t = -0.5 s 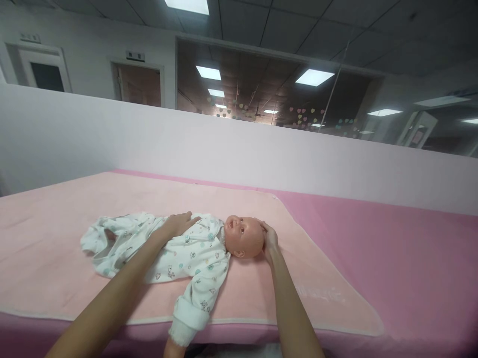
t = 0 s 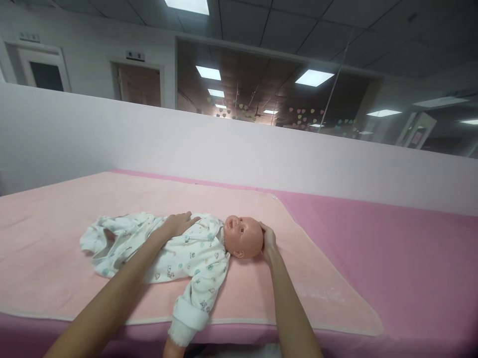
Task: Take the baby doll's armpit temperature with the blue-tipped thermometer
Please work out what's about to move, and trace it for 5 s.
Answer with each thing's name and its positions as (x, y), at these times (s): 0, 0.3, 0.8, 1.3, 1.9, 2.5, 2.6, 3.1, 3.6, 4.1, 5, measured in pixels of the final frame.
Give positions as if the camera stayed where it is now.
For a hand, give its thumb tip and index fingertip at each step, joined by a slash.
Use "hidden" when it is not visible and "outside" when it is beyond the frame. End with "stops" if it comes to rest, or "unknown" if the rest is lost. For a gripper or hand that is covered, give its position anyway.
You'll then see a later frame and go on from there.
left hand: (200, 218)/(191, 223) (199, 218)/(191, 223) (199, 218)/(191, 223) (199, 218)/(190, 223) (199, 218)/(191, 223) (200, 218)/(191, 223) (199, 218)/(191, 223) (199, 218)/(190, 223) (194, 204)/(193, 199) (207, 212)/(210, 214) (207, 212)/(207, 216)
right hand: (256, 220)/(245, 221) (257, 219)/(249, 221) (261, 219)/(255, 218) (257, 220)/(253, 221) (253, 222)/(245, 223) (255, 221)/(246, 222) (261, 220)/(256, 220) (259, 221)/(252, 221) (268, 217)/(259, 218) (219, 220)/(218, 223) (214, 231)/(207, 229)

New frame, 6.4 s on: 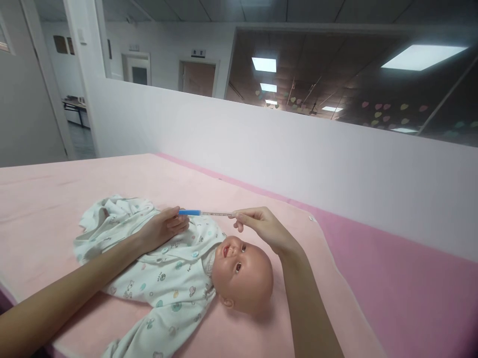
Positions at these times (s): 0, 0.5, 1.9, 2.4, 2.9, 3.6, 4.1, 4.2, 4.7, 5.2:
blue-tipped glass thermometer: (206, 213) (206, 214) (207, 208) (204, 207) (202, 207) (199, 207) (196, 207) (196, 207) (197, 210) (205, 208)
left hand: (182, 206)/(171, 223) (181, 209)/(174, 224) (184, 203)/(181, 220) (176, 198)/(176, 222) (177, 197)/(182, 220) (175, 199)/(184, 224) (169, 199)/(174, 229) (169, 200)/(174, 230) (171, 202)/(167, 233) (187, 207)/(173, 235)
right hand: (239, 212)/(242, 232) (238, 215)/(236, 231) (235, 211)/(229, 205) (235, 211)/(224, 205) (232, 211)/(221, 206) (230, 212)/(217, 206) (226, 211)/(212, 207) (227, 211)/(211, 207) (226, 212)/(213, 210) (238, 207)/(223, 201)

